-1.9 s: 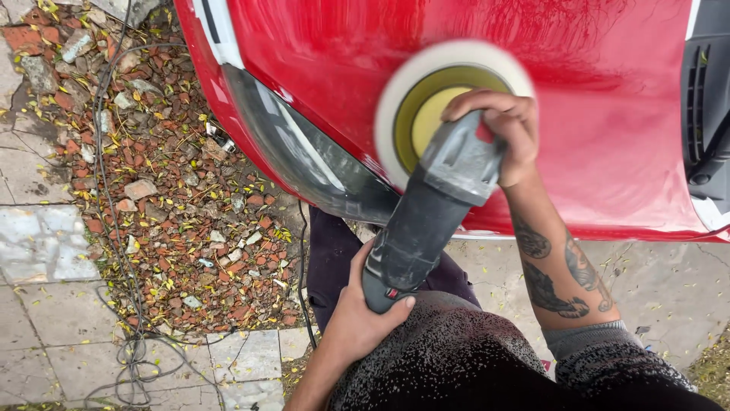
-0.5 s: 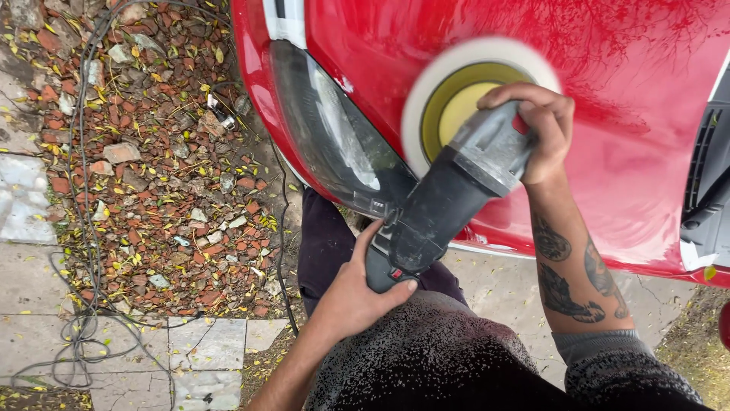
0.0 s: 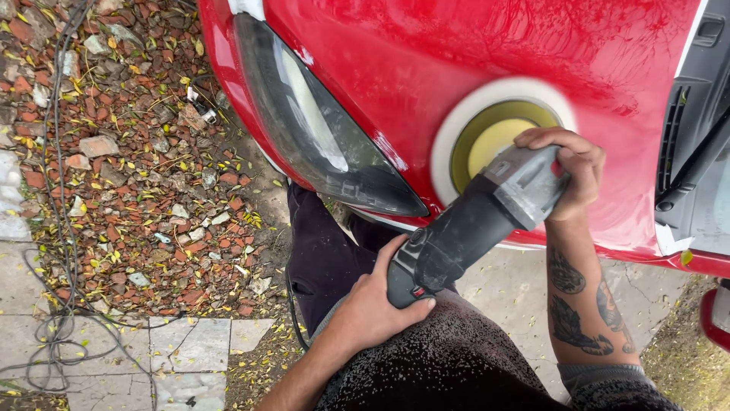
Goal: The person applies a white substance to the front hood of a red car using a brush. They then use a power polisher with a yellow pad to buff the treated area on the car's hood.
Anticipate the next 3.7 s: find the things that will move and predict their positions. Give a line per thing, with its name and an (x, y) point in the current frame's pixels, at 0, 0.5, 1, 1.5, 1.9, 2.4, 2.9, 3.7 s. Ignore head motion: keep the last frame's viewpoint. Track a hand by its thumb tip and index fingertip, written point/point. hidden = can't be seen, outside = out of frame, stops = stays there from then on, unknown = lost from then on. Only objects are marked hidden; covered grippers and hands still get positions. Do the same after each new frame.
grey power polisher with yellow and white pad: (502, 196) (350, 127) (242, 22) (408, 153) (546, 218) (476, 148) (226, 69) (496, 179)
left hand: (432, 306)/(404, 233) (319, 255)/(290, 197) (238, 170)/(215, 125) (359, 272)/(328, 205) (481, 321)/(443, 246) (428, 278)/(380, 211) (202, 216)/(187, 187) (429, 287)/(391, 217)
right hand: (572, 158)/(536, 148) (388, 52)/(355, 53) outside (455, 87)/(418, 84) (617, 175)/(574, 166) (523, 76)/(485, 75) outside (555, 132)/(520, 122)

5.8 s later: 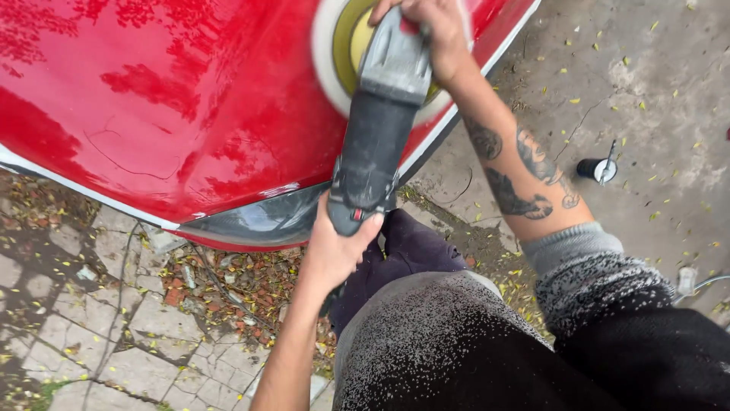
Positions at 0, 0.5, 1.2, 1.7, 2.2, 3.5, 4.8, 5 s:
grey power polisher with yellow and white pad: (388, 91) (359, 87) (204, 196) (114, 248) (100, 263) (167, 256) (217, 202) (145, 225)
left hand: (379, 216)/(349, 188) (310, 197)/(291, 172) (126, 269)/(132, 213) (42, 313)/(19, 254) (11, 322)/outside (65, 328)/(29, 271) (92, 262)/(79, 191) (29, 280)/(12, 212)

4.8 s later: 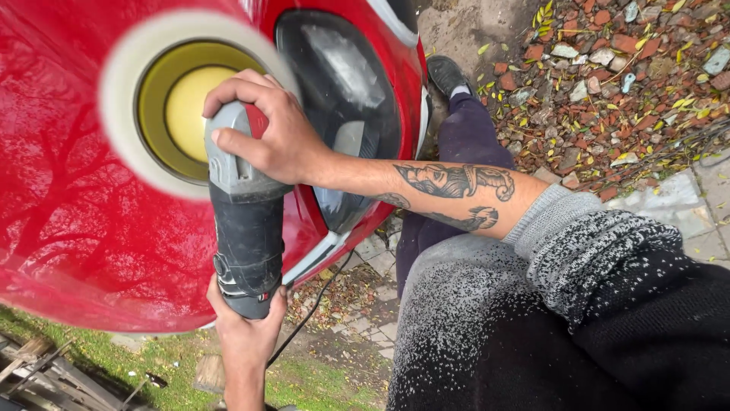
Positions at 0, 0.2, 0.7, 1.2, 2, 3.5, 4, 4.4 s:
grey power polisher with yellow and white pad: (237, 171) (270, 241) (309, 291) (391, 307) (386, 191) (331, 31) (376, 167) (386, 252)
left hand: (281, 290)/(214, 267) (300, 328)/(246, 308) (322, 367)/(278, 350) (463, 365)/(453, 345) (523, 216)/(509, 212) (505, 70)/(449, 102) (512, 151)/(474, 164) (489, 225)/(498, 221)
right hand: (223, 138)/(218, 115) (261, 228)/(255, 207) (312, 293)/(308, 274) (341, 328)/(341, 310) (343, 217)/(335, 207) (272, 57)/(257, 50) (327, 207)/(315, 199) (357, 295)/(344, 280)

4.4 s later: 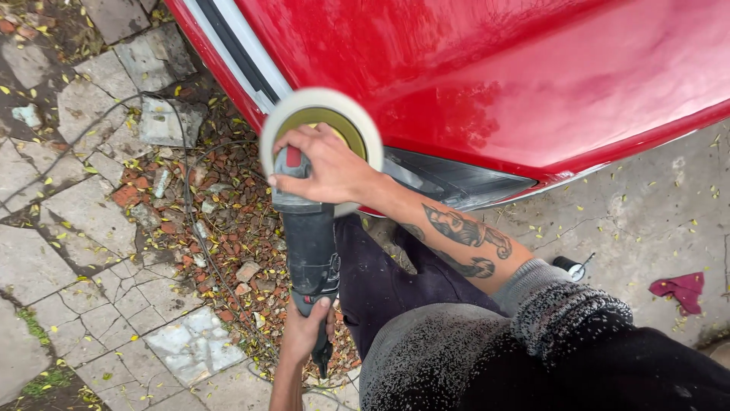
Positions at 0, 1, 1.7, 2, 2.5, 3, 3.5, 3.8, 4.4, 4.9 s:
grey power polisher with yellow and white pad: (308, 203) (479, 131) (248, 101) (209, 60) (317, 191) (320, 159) (226, 88) (290, 148) (636, 99) (699, 44)
left hand: (332, 298)/(326, 299) (474, 258)/(438, 222) (276, 209)/(265, 196) (228, 151)/(226, 146) (335, 291)/(315, 262) (327, 266)/(310, 235) (243, 148)/(236, 145) (312, 254)/(305, 253) (628, 229)/(571, 201) (678, 192)/(601, 159)
right hand: (282, 182)/(285, 153) (498, 57)/(481, 57) (215, 43)/(219, 32) unknown

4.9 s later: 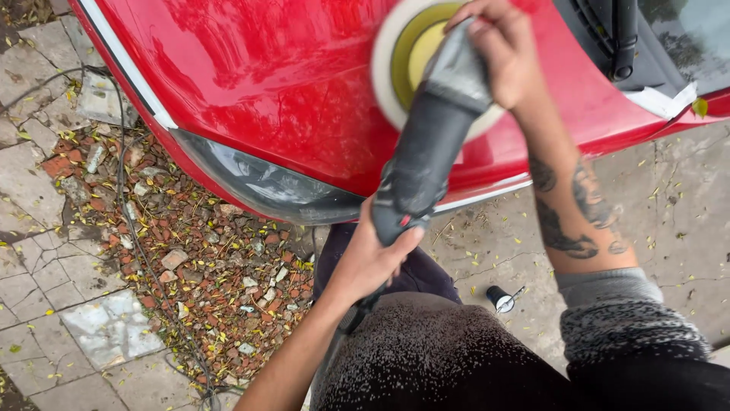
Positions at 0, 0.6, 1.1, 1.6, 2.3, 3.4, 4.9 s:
grey power polisher with yellow and white pad: (447, 100) (262, 160) (542, 61) (428, 125) (400, 159) (347, 193) (438, 201)
left hand: (421, 234)/(388, 194) (296, 270)/(306, 276) (524, 200)/(484, 177) (421, 260)/(398, 248) (405, 270)/(386, 260) (363, 292)/(351, 287) (433, 303)/(411, 287)
right hand: (473, 32)/(454, 30) (235, 101)/(226, 99) outside (444, 48)/(424, 51) (412, 94)/(393, 86) (349, 136)/(333, 124) (467, 156)/(449, 144)

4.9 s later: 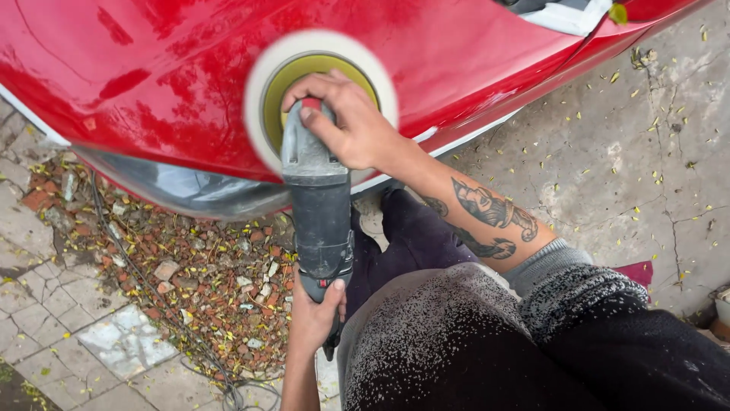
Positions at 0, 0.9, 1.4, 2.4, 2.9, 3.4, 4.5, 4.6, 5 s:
grey power polisher with yellow and white pad: (316, 174) (482, 142) (522, 137) (313, 225) (464, 167) (485, 154) (441, 175) (459, 169) (447, 169)
left hand: (343, 281)/(325, 268) (480, 250)/(447, 234) (499, 247)/(453, 212) (349, 289)/(344, 285) (442, 254)/(413, 228) (442, 241)/(414, 210) (375, 249)/(347, 208) (394, 245)/(364, 205) (386, 252)/(350, 212)
right hand: (311, 118)/(294, 108) (509, 91)/(485, 79) (564, 75)/(539, 66) (303, 216)/(292, 200) (502, 145)/(493, 127) (541, 126)/(528, 105) (512, 173)/(495, 153) (535, 161)/(519, 141) (520, 163)/(508, 140)

